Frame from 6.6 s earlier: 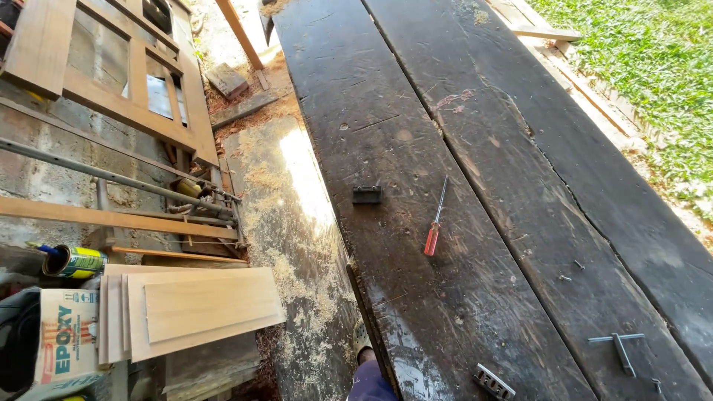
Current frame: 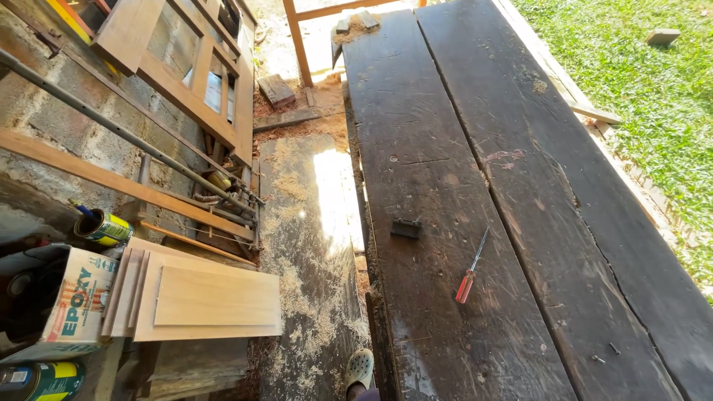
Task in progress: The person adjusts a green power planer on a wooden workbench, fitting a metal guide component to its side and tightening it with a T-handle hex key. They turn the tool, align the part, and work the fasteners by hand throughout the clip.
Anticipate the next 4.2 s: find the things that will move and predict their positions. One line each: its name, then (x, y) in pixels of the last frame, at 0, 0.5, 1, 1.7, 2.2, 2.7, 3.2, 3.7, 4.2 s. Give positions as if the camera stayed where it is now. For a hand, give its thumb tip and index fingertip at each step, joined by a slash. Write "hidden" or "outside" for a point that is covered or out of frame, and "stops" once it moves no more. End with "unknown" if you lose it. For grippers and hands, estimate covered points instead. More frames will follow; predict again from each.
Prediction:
green power planer: hidden hidden outside outside outside outside outside outside (450, 398)

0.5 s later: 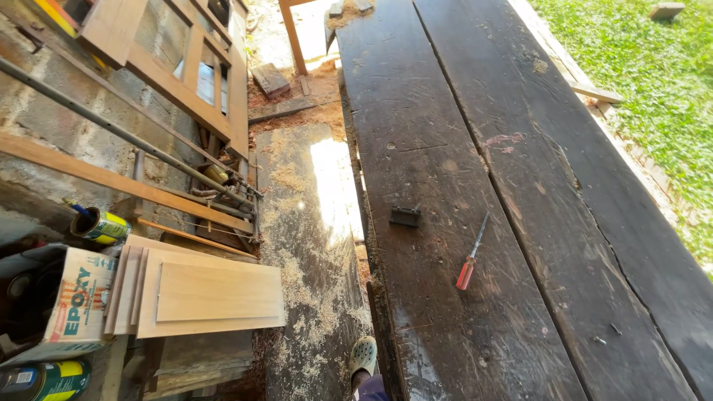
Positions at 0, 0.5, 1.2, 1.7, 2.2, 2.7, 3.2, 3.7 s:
green power planer: hidden outside outside outside outside outside outside (441, 373)

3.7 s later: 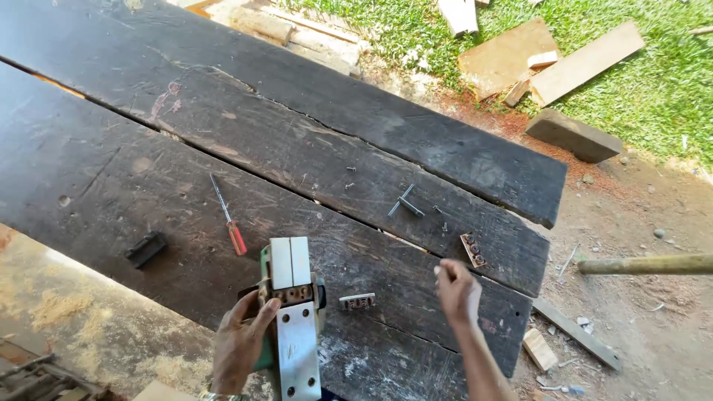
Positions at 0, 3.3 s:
green power planer: (292, 315) (335, 304)
left hand: (276, 300)/(267, 294) (336, 297)/(317, 269)
right hand: (439, 269)/(441, 264) (367, 296)/(368, 300)

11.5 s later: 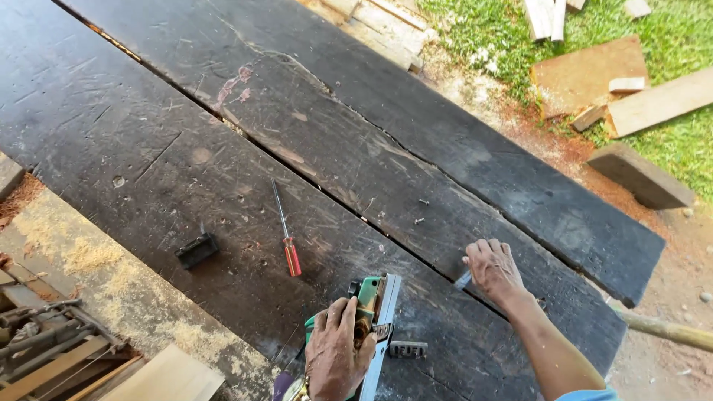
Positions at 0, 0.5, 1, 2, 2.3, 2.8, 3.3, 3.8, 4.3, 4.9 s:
metal T-handle hex key: (465, 280) (412, 335) (409, 344) (397, 332) (401, 338) (401, 342) (396, 342) (409, 340) (398, 341) (397, 342)
right hand: (467, 260)/(472, 255) (412, 341)/(424, 342) (407, 345)/(394, 332) (387, 333)/(395, 332) (388, 329)/(395, 330) (385, 339)/(386, 330) (385, 341)/(384, 331) (402, 339)/(401, 336) (387, 343)/(383, 327) (381, 345)/(381, 332)

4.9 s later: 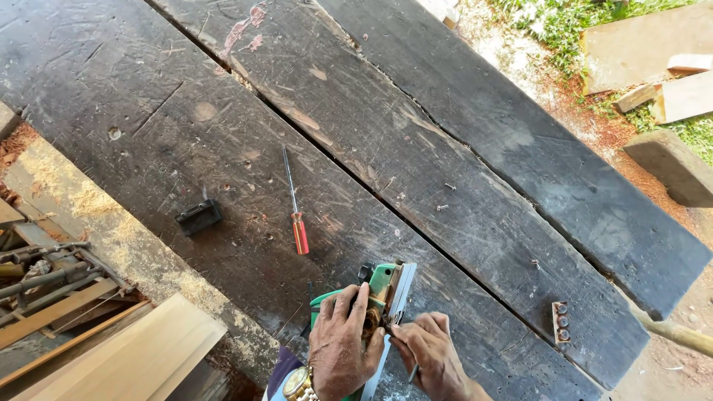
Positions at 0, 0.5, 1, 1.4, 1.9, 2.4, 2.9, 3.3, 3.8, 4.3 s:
metal T-handle hex key: (412, 350) (412, 349) (412, 340) (441, 330) (418, 339) (408, 331) (420, 335) (415, 340) (408, 329) (411, 334)
right hand: (390, 342)/(392, 330) (392, 339)/(391, 325) (391, 328)/(397, 330) (429, 332)/(429, 324) (410, 338)/(409, 324) (395, 327)/(400, 326) (407, 326)/(408, 327) (402, 333)/(401, 322) (397, 328)/(400, 318) (397, 323)/(404, 324)

